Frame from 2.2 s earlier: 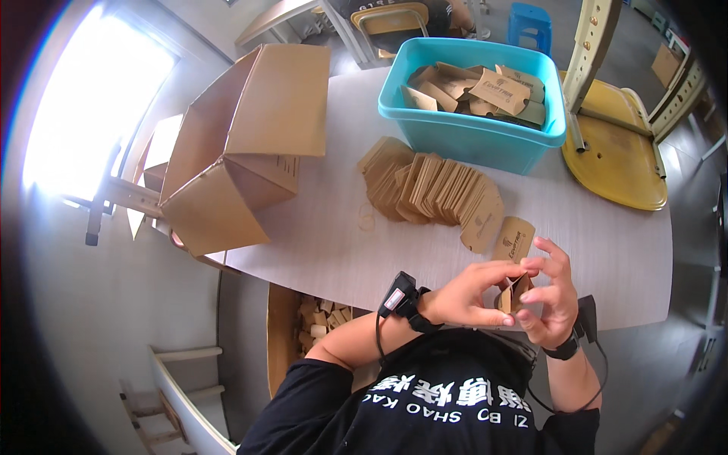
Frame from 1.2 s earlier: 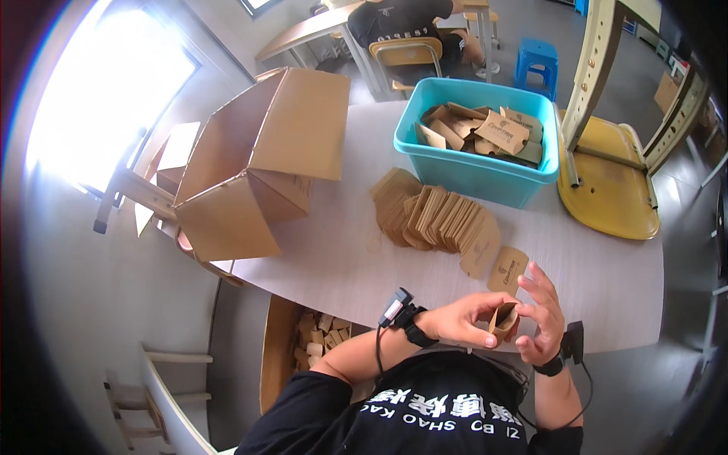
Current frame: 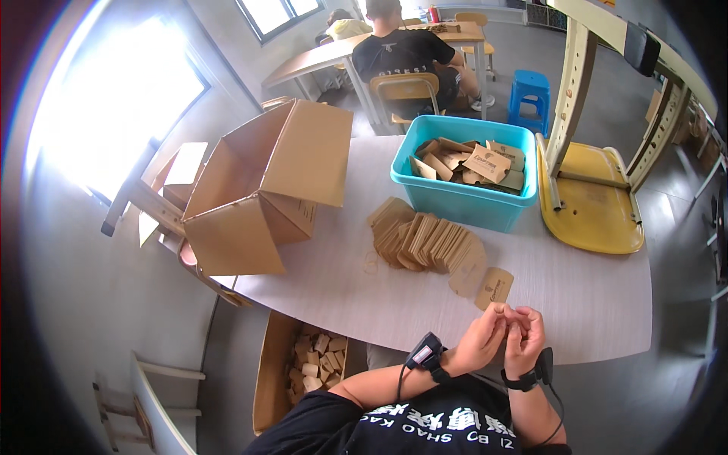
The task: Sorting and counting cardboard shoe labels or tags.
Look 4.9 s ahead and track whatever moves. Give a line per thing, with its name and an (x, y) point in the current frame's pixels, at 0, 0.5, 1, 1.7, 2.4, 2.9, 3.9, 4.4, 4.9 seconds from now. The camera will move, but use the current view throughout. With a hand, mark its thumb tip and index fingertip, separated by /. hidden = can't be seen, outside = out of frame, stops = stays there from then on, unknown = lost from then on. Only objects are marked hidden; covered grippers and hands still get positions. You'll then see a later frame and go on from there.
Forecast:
brown cardboard pillow box: (516, 331) (518, 339) (529, 322) (548, 286) (441, 150) stops
brown cardboard pillow box: (494, 288) (494, 288) (494, 288) (494, 288) (494, 288) (493, 296) (510, 355) (501, 326) (497, 331)
left hand: (503, 322)/(508, 315) (519, 356)/(537, 323) (522, 352)/(533, 318) (506, 341)/(505, 288) (488, 360)/(506, 334) (486, 366)/(496, 354) (496, 359)/(507, 336) (500, 359)/(514, 307) (495, 361)/(511, 312)
right hand: (512, 323)/(518, 310) (528, 323)/(530, 301) (498, 346)/(501, 334) (523, 310)/(560, 242) (536, 257)/(544, 227) (492, 323)/(505, 277) (516, 353)/(520, 351) (507, 329)/(524, 325) (503, 332)/(526, 325)

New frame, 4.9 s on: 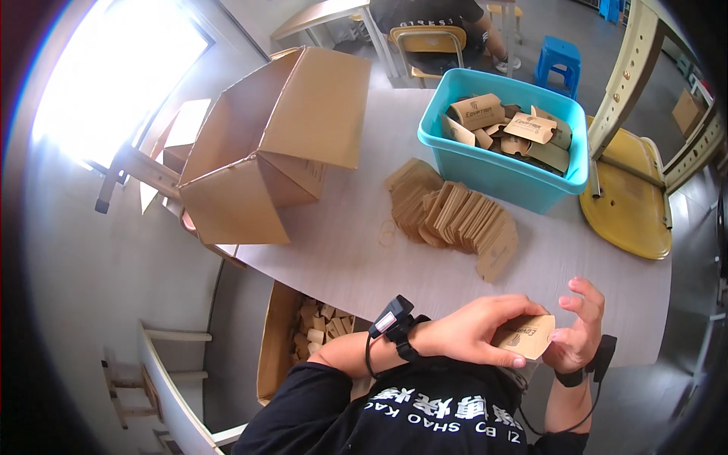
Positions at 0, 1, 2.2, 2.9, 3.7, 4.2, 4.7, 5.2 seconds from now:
brown cardboard pillow box: (527, 336) (513, 336) (517, 329) (513, 329) (506, 349) (523, 318) (526, 310) (525, 312)
left hand: (520, 369)/(542, 312) (506, 364)/(522, 341) (506, 358)/(533, 318) (512, 359)/(532, 314) (491, 374)/(530, 344) (523, 339)/(532, 302) (524, 308)/(527, 300) (521, 312)/(532, 297)
right hand: (531, 333)/(557, 333) (520, 353)/(533, 343) (536, 341)/(524, 293) (510, 354)/(526, 331) (515, 358)/(524, 339) (534, 328)/(532, 322) (543, 309)/(534, 302) (533, 307)/(539, 288)

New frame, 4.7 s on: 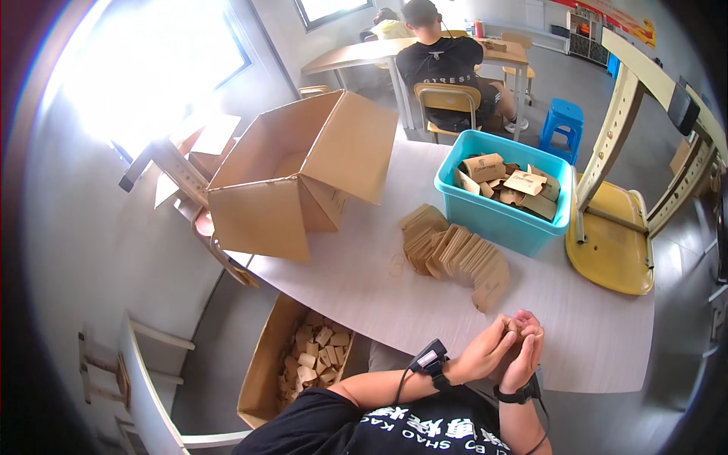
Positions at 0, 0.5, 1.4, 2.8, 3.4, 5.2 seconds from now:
brown cardboard pillow box: (514, 339) (513, 341) (512, 345) (502, 160) stops
brown cardboard pillow box: (491, 287) (491, 287) (491, 287) (491, 287) (499, 289) (512, 341)
left hand: (512, 337)/(516, 330) (509, 339)/(519, 325) (511, 357)/(524, 328) (475, 354)/(476, 339) (473, 364)/(456, 360) (511, 363)/(523, 344)
right hand: (530, 335)/(521, 331) (521, 335)/(526, 319) (505, 346)/(519, 319) (482, 321)/(521, 268) (488, 316)/(521, 269) (518, 352)/(532, 350)

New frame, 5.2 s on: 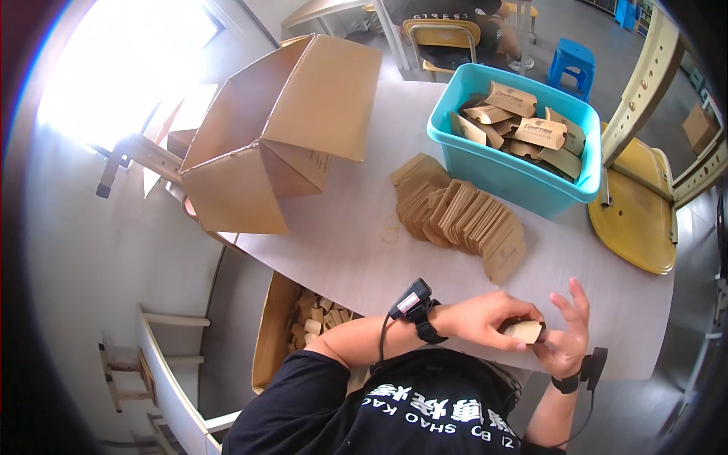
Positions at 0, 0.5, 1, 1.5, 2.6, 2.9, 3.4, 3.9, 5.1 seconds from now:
brown cardboard pillow box: (524, 332) (525, 338) (526, 342) (529, 337) (523, 348) (537, 323) (534, 329) (530, 334) (561, 164)
left hand: (521, 354)/(537, 325) (522, 359)/(531, 348) (521, 363)/(541, 337) (521, 362)/(549, 319) (515, 366)/(541, 341) (531, 327)/(536, 319) (531, 311)/(537, 303) (531, 343)/(553, 324) (500, 361)/(513, 342)
right hand: (531, 335)/(546, 334) (550, 354)/(547, 317) (546, 340)/(536, 298) (532, 342)/(541, 302) (524, 360)/(529, 343) (547, 327)/(540, 324) (541, 315)/(540, 309) (543, 320)/(558, 299) (563, 254)/(587, 225)

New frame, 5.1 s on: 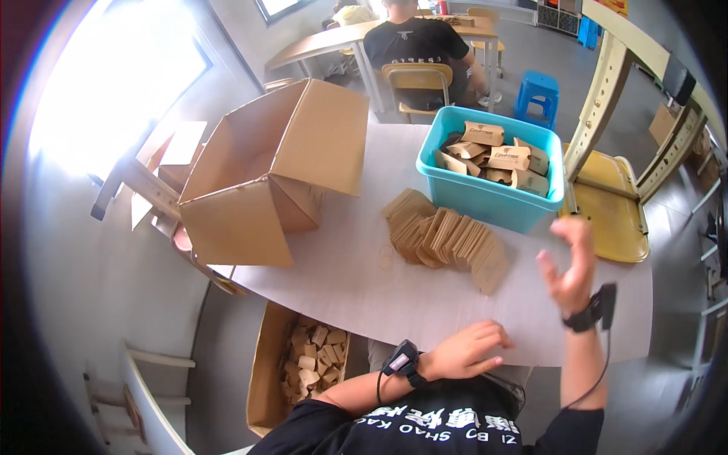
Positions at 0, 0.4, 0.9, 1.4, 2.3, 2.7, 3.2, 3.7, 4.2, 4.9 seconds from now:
brown cardboard pillow box: (490, 268) (490, 268) (497, 268) (507, 269) (517, 290) (524, 326) (524, 327) (526, 316) (519, 314) (516, 327)
left hand: (500, 360)/(508, 342) (499, 375)/(493, 368) (500, 374)/(498, 364) (500, 370)/(499, 358) (503, 345)/(504, 322) (503, 334)/(516, 322) (519, 358)/(535, 329) (519, 348)/(537, 307) (516, 345)/(534, 313) (508, 357)/(521, 346)
right hand: (540, 254)/(557, 227) (482, 297)/(511, 243) (489, 294)/(514, 246) (490, 298)/(523, 246) (504, 329)/(532, 262) (523, 345)/(535, 321) (526, 333)/(539, 331) (534, 334)/(547, 324) (530, 316)/(543, 315) (516, 348)/(525, 335)

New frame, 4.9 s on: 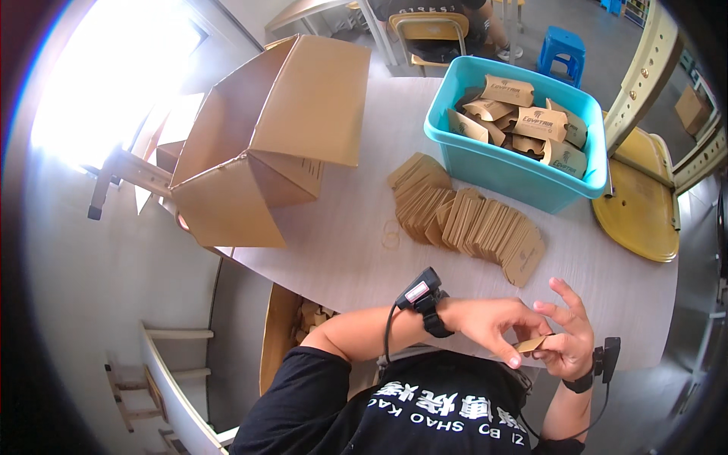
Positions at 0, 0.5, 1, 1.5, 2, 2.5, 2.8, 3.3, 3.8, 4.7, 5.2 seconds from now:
brown cardboard pillow box: (531, 344) (542, 327) (542, 336) (537, 337) (538, 336) (532, 342) (550, 322) (545, 321) (540, 321) (589, 124) (563, 141)
left hand: (517, 371)/(535, 351) (533, 352)/(551, 330) (530, 371)/(559, 326) (529, 362)/(552, 323) (526, 366)/(547, 327) (518, 373)/(545, 334) (543, 334)/(553, 313) (538, 307)/(541, 298) (540, 335)/(556, 314) (503, 332)/(510, 282) (503, 338)/(520, 305)
right hand: (529, 356)/(541, 342) (583, 325)/(550, 277) (562, 351)/(552, 289) (544, 332)/(541, 295) (526, 360)/(543, 346) (532, 361)/(542, 331) (560, 332)/(553, 328) (551, 308)/(548, 304) (555, 305)/(565, 278) (582, 132)/(602, 65) (598, 206)/(599, 200)

